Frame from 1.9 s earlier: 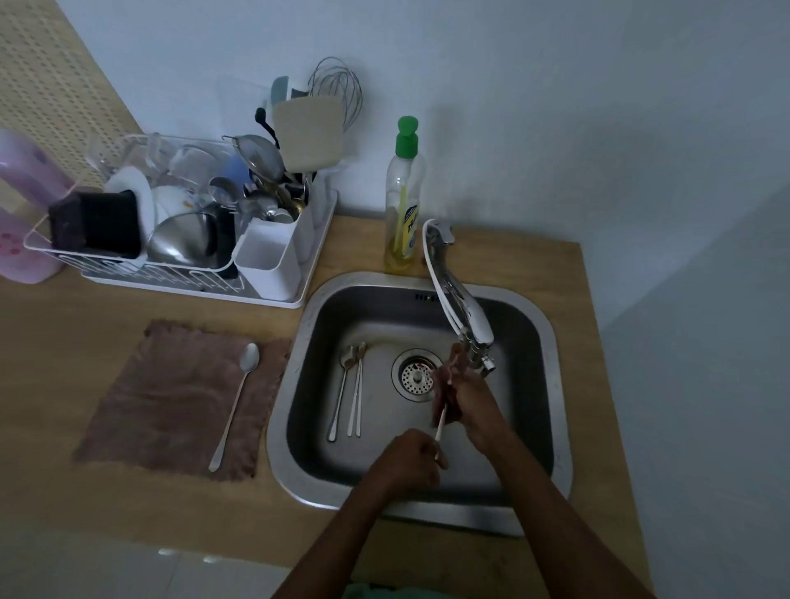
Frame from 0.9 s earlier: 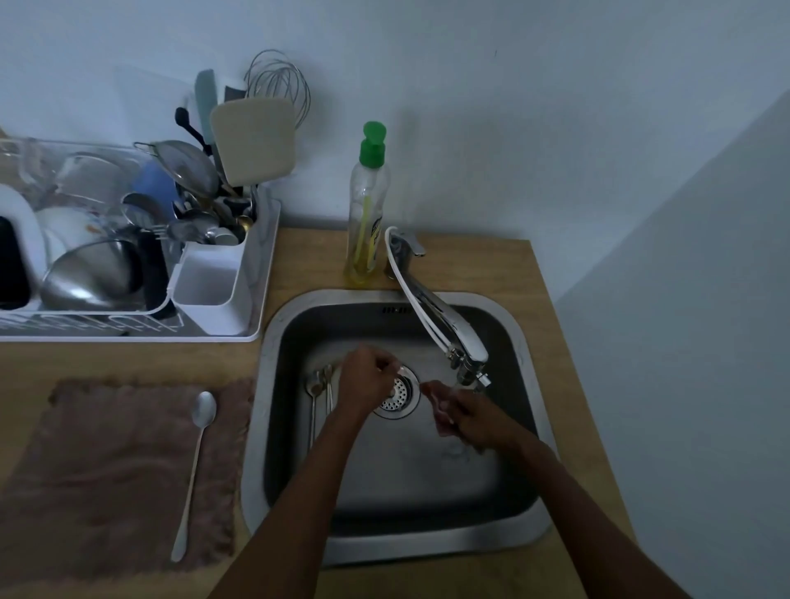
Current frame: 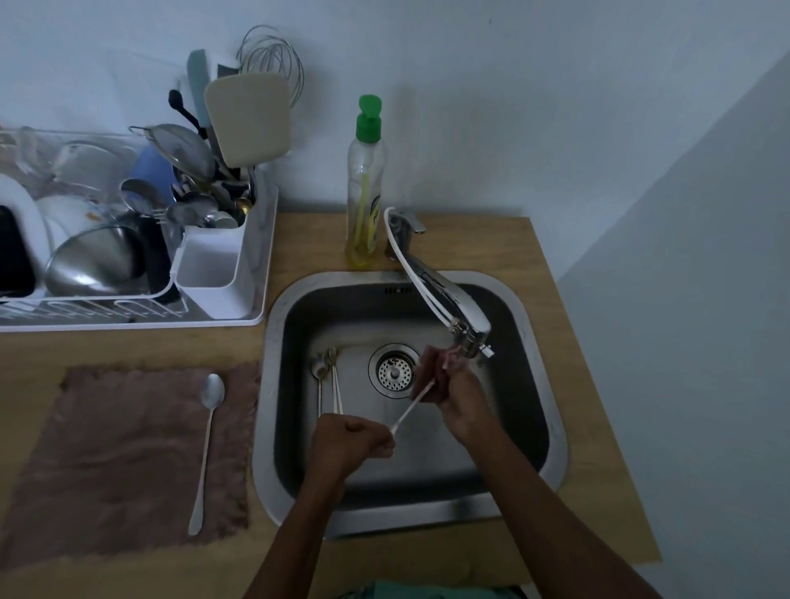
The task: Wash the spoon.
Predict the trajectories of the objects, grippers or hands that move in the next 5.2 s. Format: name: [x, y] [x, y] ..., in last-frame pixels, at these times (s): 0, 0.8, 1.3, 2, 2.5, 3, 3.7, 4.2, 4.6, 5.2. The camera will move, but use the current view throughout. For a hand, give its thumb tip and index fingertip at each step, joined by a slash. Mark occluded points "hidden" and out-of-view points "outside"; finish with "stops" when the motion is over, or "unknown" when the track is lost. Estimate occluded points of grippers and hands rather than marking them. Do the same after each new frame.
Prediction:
dark red scouring pad: [433, 375] [446, 388] [467, 407] [460, 383] [526, 347] [447, 385] [453, 399] [446, 405] [435, 408] [436, 406]
long thin spoon with small bowl: [417, 399] [440, 399] [442, 356] [411, 370] [484, 361] [420, 389] [253, 428] [226, 429] [223, 448] [223, 448]
left hand: [387, 440]/[386, 439] [405, 400]/[405, 409] [419, 319]/[422, 324] [356, 380]/[365, 383] [449, 375]/[450, 389] [400, 411]/[401, 415] [255, 436]/[255, 446] [212, 423]/[213, 432] [344, 387]/[331, 385] [334, 404]/[322, 382]
right hand: [440, 362]/[426, 357] [450, 361]/[432, 368] [459, 382]/[449, 392] [466, 367]/[455, 366] [532, 341]/[521, 343] [446, 361]/[436, 369] [436, 377]/[436, 391] [463, 387]/[454, 387] [451, 388]/[440, 385] [450, 385]/[447, 388]

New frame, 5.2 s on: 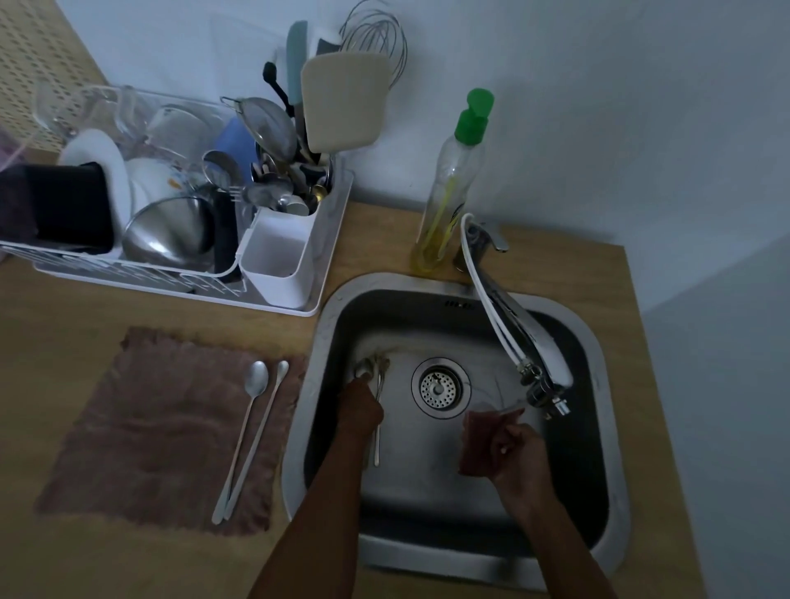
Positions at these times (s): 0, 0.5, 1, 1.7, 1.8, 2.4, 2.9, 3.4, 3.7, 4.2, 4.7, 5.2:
dark red scouring pad: [481, 442] [474, 424] [483, 408] [493, 414] [498, 421] [496, 405] [500, 396] [510, 415] [513, 419] [511, 441] [503, 439] [501, 435]
long thin spoon with small bowl: [372, 408] [432, 455] [464, 429] [465, 425] [472, 425] [463, 420] [470, 416] [473, 417] [475, 422] [483, 439] [477, 434] [478, 432]
left hand: [371, 411]/[362, 383] [434, 455]/[437, 456] [464, 460]/[472, 484] [471, 448]/[469, 470] [482, 450]/[481, 468] [462, 443]/[460, 463] [471, 444]/[473, 476] [477, 443]/[479, 481] [477, 450]/[479, 486] [494, 466]/[483, 496] [487, 457]/[477, 481] [485, 458]/[482, 481]
right hand: [502, 425]/[496, 424] [502, 412]/[487, 404] [484, 386]/[465, 397] [486, 401]/[476, 397] [498, 390]/[490, 391] [495, 409]/[491, 410] [499, 412]/[495, 408] [507, 399]/[495, 407] [511, 405]/[500, 413] [513, 399]/[496, 417] [496, 410]/[485, 411] [499, 406]/[486, 412]

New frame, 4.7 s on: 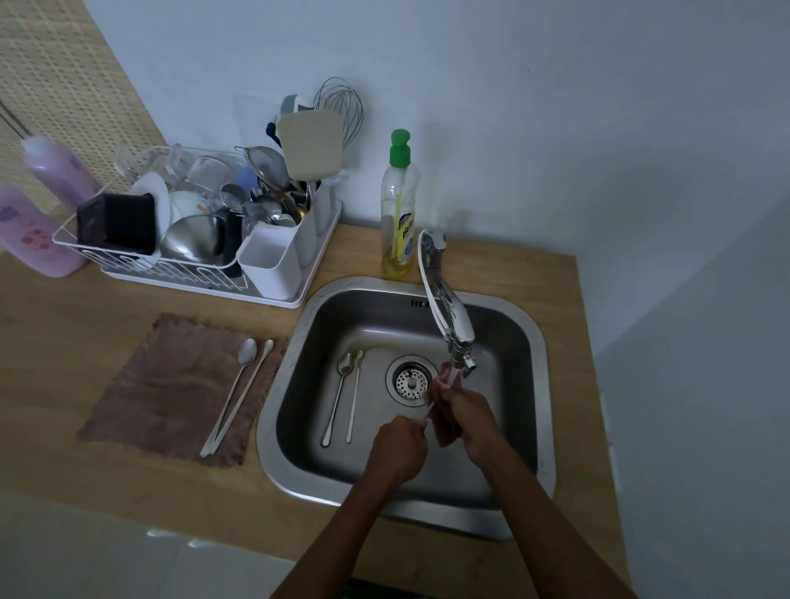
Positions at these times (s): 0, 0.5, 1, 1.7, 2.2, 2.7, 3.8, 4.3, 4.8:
dark red scouring pad: [444, 408] [443, 404] [442, 404] [439, 395] [430, 389] [438, 386] [452, 382] [444, 381] [442, 377]
long thin spoon with small bowl: [430, 410] [430, 407] [432, 407] [424, 411] [438, 425] [447, 401] [411, 379] [404, 392] [418, 398]
left hand: [422, 415]/[417, 440] [421, 416]/[421, 440] [423, 417]/[427, 442] [404, 438]/[413, 454] [389, 385]/[396, 397] [420, 354]/[422, 355] [364, 392]/[366, 393] [361, 403]/[361, 405] [387, 417]/[386, 422]
right hand: [438, 382]/[432, 385] [442, 379]/[432, 385] [446, 374]/[429, 387] [444, 372]/[426, 378] [428, 382]/[417, 395] [433, 376]/[425, 394] [460, 362]/[447, 359] stops

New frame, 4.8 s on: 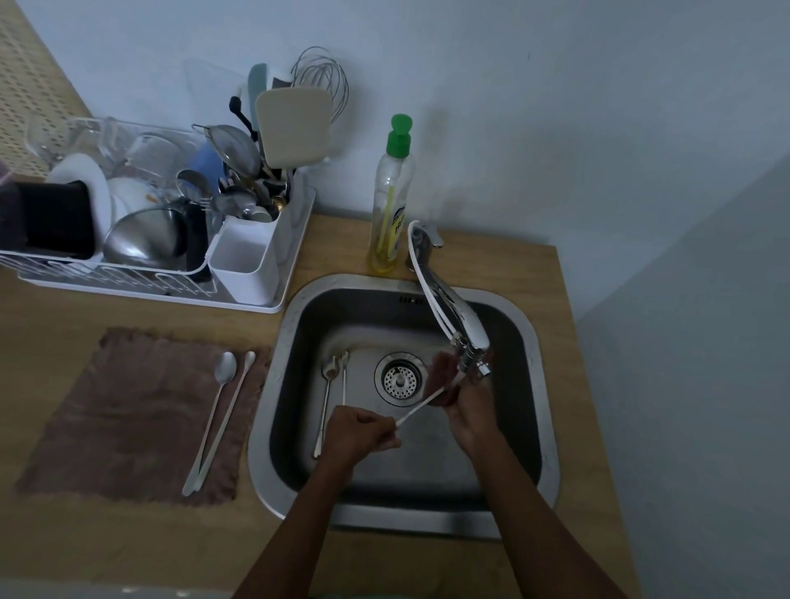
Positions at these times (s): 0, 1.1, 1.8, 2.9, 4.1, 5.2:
dark red scouring pad: [443, 379] [446, 396] [449, 407] [449, 403] [401, 414] [429, 388]
long thin spoon with small bowl: [422, 404] [446, 376] [419, 363] [410, 408] [184, 398] [180, 414]
left hand: [393, 428]/[392, 433] [434, 340]/[426, 362] [390, 340]/[392, 348] [390, 418]/[391, 419] [188, 409]/[181, 418] [324, 387]/[327, 371]
right hand: [458, 362]/[449, 356] [443, 386]/[433, 401] [454, 384]/[440, 384] [454, 378]/[441, 385] [391, 378]/[387, 402] [454, 376]/[440, 375]

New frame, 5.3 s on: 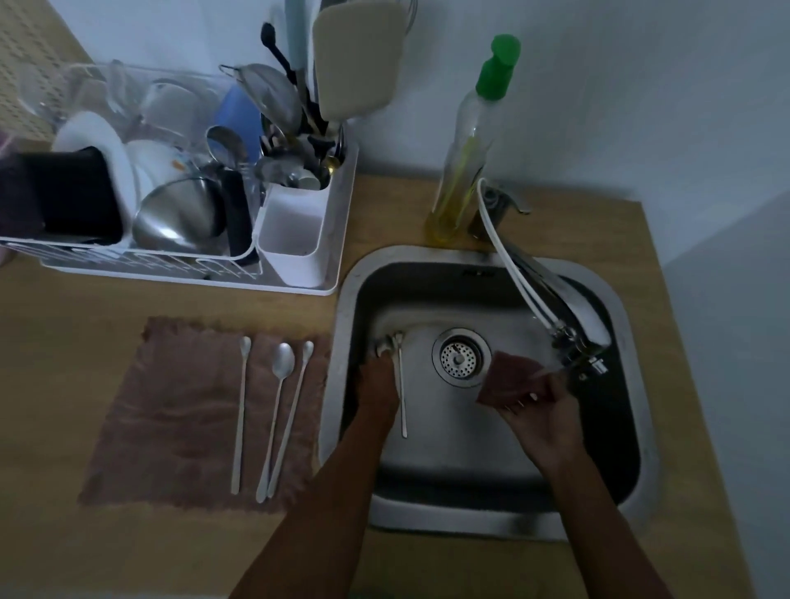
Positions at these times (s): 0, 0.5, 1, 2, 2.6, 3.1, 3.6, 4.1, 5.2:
dark red scouring pad: [510, 379] [510, 380] [506, 389] [500, 369] [527, 365] [538, 369] [533, 392] [530, 388] [525, 379]
long steel spoon with oval bowl: [381, 393] [390, 397] [447, 412] [472, 402] [497, 382] [503, 382] [497, 390] [495, 394] [500, 397]
left hand: [382, 367]/[381, 354] [385, 376]/[385, 363] [453, 388]/[456, 400] [462, 402]/[451, 428] [487, 379]/[475, 401] [489, 378]/[476, 395] [480, 383]/[467, 398] [478, 388]/[466, 402] [491, 392]/[476, 409]
right hand: [540, 364]/[515, 361] [546, 372]/[520, 362] [541, 378]/[511, 372] [498, 370]/[488, 372] [536, 363]/[523, 373] [541, 362]/[526, 367] [523, 380]/[510, 379] [520, 377]/[506, 377] [529, 378]/[514, 373]

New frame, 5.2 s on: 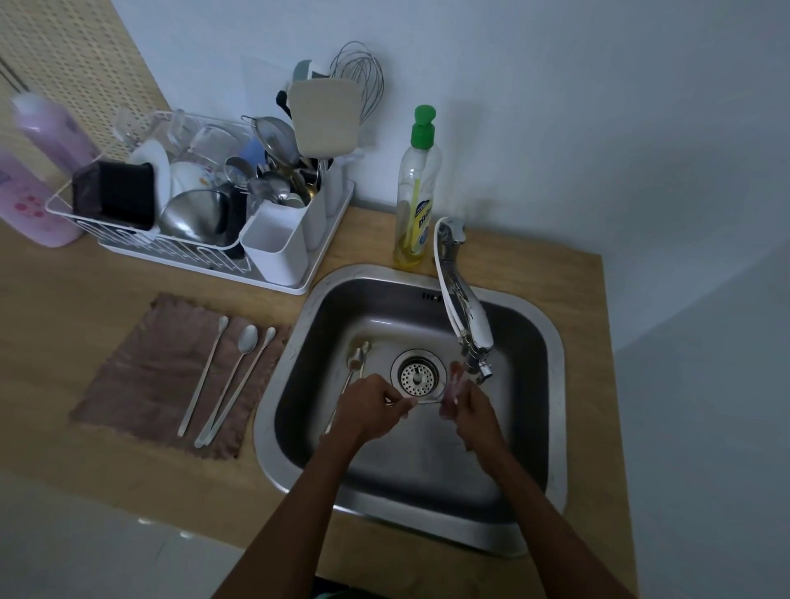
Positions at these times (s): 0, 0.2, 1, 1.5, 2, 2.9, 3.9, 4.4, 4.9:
long steel spoon with oval bowl: [425, 401] [418, 403] [423, 394] [431, 391] [421, 400] [433, 388] [436, 398] [433, 407] [465, 429]
left hand: [415, 395]/[403, 410] [408, 397]/[398, 410] [415, 391]/[407, 402] [420, 388]/[412, 402] [411, 392]/[402, 405] [417, 383]/[409, 392] [427, 400]/[423, 435] [421, 418]/[424, 452] [450, 447]/[452, 472]
right hand: [457, 390]/[445, 384] [451, 387]/[443, 404] [462, 383]/[457, 396] [464, 376]/[452, 384] [448, 393]/[436, 387] [465, 379]/[450, 384] [452, 371]/[439, 375] [441, 379]/[433, 367] [455, 370]/[446, 388]

